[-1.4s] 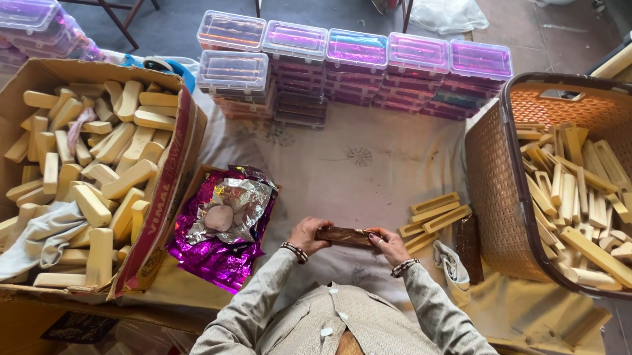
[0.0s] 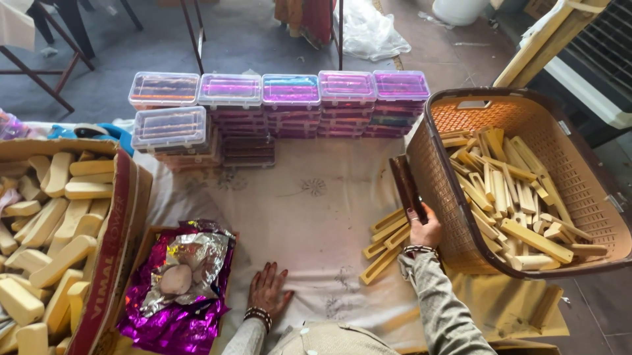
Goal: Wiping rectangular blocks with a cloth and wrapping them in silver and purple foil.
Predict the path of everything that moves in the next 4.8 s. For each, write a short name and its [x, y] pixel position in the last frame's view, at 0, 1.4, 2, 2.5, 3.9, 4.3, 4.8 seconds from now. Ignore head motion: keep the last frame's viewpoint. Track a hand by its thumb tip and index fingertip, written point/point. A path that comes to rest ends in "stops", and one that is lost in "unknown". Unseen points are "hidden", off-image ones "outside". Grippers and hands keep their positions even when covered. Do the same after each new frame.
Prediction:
slotted yellow block: [399, 236] [399, 236] [399, 236] [399, 236] [323, 269] [318, 267] [308, 275]
slotted yellow block: [390, 230] [390, 230] [390, 230] [390, 230] [316, 261] [311, 258] [297, 268]
white wiping cloth: [423, 287] [423, 287] [423, 287] [423, 287] [423, 287] [405, 264] [309, 256]
left hand: [290, 291]/[284, 269] [290, 289]/[286, 269] [287, 290]/[283, 270] [345, 264]/[343, 251] [302, 288]/[302, 270] [299, 288]/[297, 268] [301, 287]/[294, 252]
right hand: [410, 208]/[422, 203] [358, 248]/[361, 244] [394, 274]/[399, 256] [395, 283]/[395, 271] [391, 282]/[390, 273] [405, 286]/[405, 267] [296, 291]/[305, 250]

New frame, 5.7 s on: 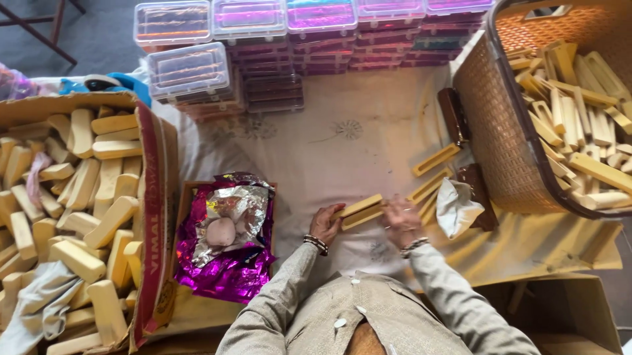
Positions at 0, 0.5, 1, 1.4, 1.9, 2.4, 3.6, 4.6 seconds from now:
slotted yellow block: [362, 217] [373, 229] [355, 217] [356, 221] [355, 225] [360, 229] [356, 225] [365, 221]
slotted yellow block: [359, 206] [361, 208] [353, 222] [355, 215] [355, 220] [360, 223] [355, 219] [364, 213]
left hand: [341, 218]/[342, 204] [340, 219]/[343, 204] [346, 231]/[339, 193] [346, 222]/[344, 213] [347, 224]/[342, 221] [351, 237]/[350, 223] [355, 238]/[336, 214] [270, 218]/[263, 208]
right hand: [390, 217]/[386, 203] [387, 235]/[386, 220] [372, 222]/[371, 207] [374, 227]/[373, 210] [378, 223]/[374, 216] [378, 230]/[374, 218] [388, 229]/[378, 213] [394, 200]/[408, 170]

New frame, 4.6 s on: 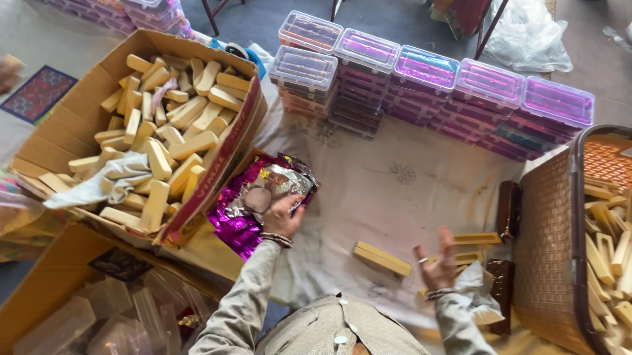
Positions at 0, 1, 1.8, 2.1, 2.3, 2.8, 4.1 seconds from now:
slotted yellow block: [381, 261] [381, 261] [381, 261] [381, 261] [381, 261] [381, 261] [410, 243]
slotted yellow block: [384, 255] [384, 255] [384, 255] [384, 255] [384, 255] [384, 255] [415, 239]
silver and purple foil sheet: [282, 187] [282, 187] [365, 201] [374, 211] [377, 206] [380, 218] [375, 215]
left hand: [302, 207]/[301, 196] [266, 202]/[256, 181] [264, 200]/[255, 182] [294, 197]/[293, 177] [338, 224]/[351, 193] [358, 219]/[349, 185] [357, 244]/[365, 242]
right hand: [416, 247]/[442, 228] [301, 187]/[304, 178] [395, 228]/[396, 228] [407, 240]/[408, 238] [410, 244]/[412, 239] [411, 250]/[411, 246] [412, 256]/[428, 247]

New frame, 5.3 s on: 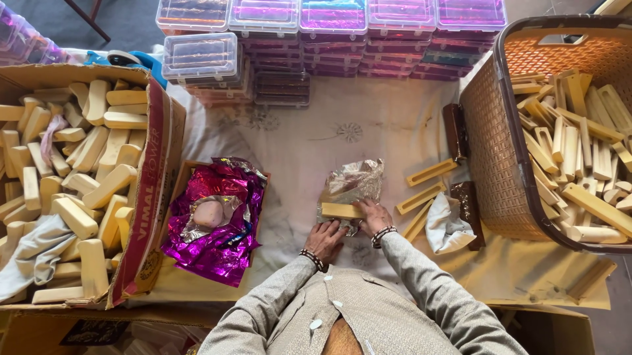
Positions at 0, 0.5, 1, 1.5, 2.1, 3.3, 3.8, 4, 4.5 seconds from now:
left hand: [341, 246]/[346, 227] [355, 263]/[356, 235] [325, 225]/[328, 221] [333, 207]/[336, 203] [337, 195]/[339, 185] [338, 200]/[345, 190] [337, 205]/[343, 187] [335, 203]/[338, 190] [336, 207]/[336, 199]
right hand: [362, 222]/[355, 204] [357, 214]/[353, 195] [357, 224]/[351, 201] [363, 217]/[357, 197] [364, 202]/[362, 197] [368, 201]/[358, 189] [361, 207]/[361, 185] [370, 208]/[361, 193] [364, 204]/[361, 199]

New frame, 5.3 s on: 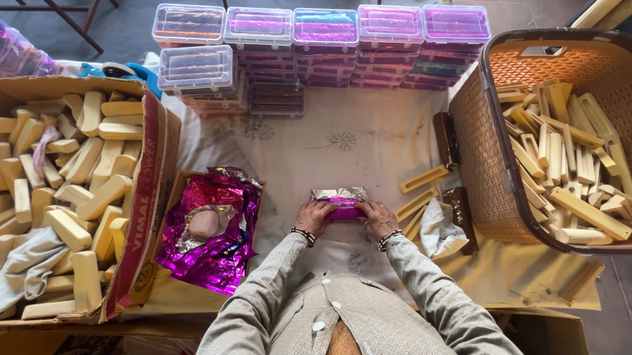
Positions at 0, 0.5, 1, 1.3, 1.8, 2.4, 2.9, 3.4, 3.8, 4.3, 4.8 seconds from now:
silver and purple foil sheet: [341, 204] [343, 207] [345, 209] [344, 210] [346, 217] [344, 214] [345, 219] [344, 218] [342, 200] [335, 208] [332, 208]
left hand: [329, 221]/[334, 208] [331, 211]/[330, 204] [328, 210]/[331, 205] [332, 221]/[330, 209] [330, 214]/[330, 210] [328, 222]/[332, 211] [328, 216]/[330, 210] [326, 216]/[331, 210] [315, 207]/[304, 191] [333, 210]/[330, 202] [333, 208]/[327, 208]
right hand: [360, 218]/[357, 205] [359, 209]/[357, 203] [361, 213]/[355, 205] [362, 222]/[358, 207] [361, 216]/[357, 210] [359, 223]/[358, 209] [359, 217]/[358, 212] [361, 229]/[356, 209] [360, 219]/[357, 206] [357, 217]/[349, 207] [347, 231]/[352, 210]

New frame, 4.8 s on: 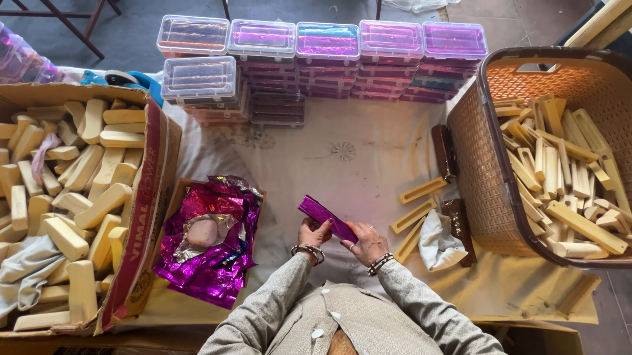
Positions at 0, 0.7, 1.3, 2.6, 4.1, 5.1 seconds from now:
silver and purple foil sheet: [328, 219] [420, 143] [432, 144] [433, 149] stops
slotted yellow block: [423, 190] [423, 190] [423, 190] [423, 190] [366, 226] [348, 226]
slotted yellow block: [413, 216] [413, 216] [413, 216] [413, 216] [413, 216] [365, 229]
left hand: [328, 219]/[322, 219] [332, 240]/[325, 210] [334, 240]/[328, 210] [329, 242]/[323, 215] [323, 247]/[319, 221] [338, 230]/[345, 226]
right hand: [342, 243]/[347, 221] [420, 166]/[429, 158] [425, 169]/[441, 164] [396, 232]/[404, 213] [382, 231]/[366, 215] [370, 223]/[363, 221]

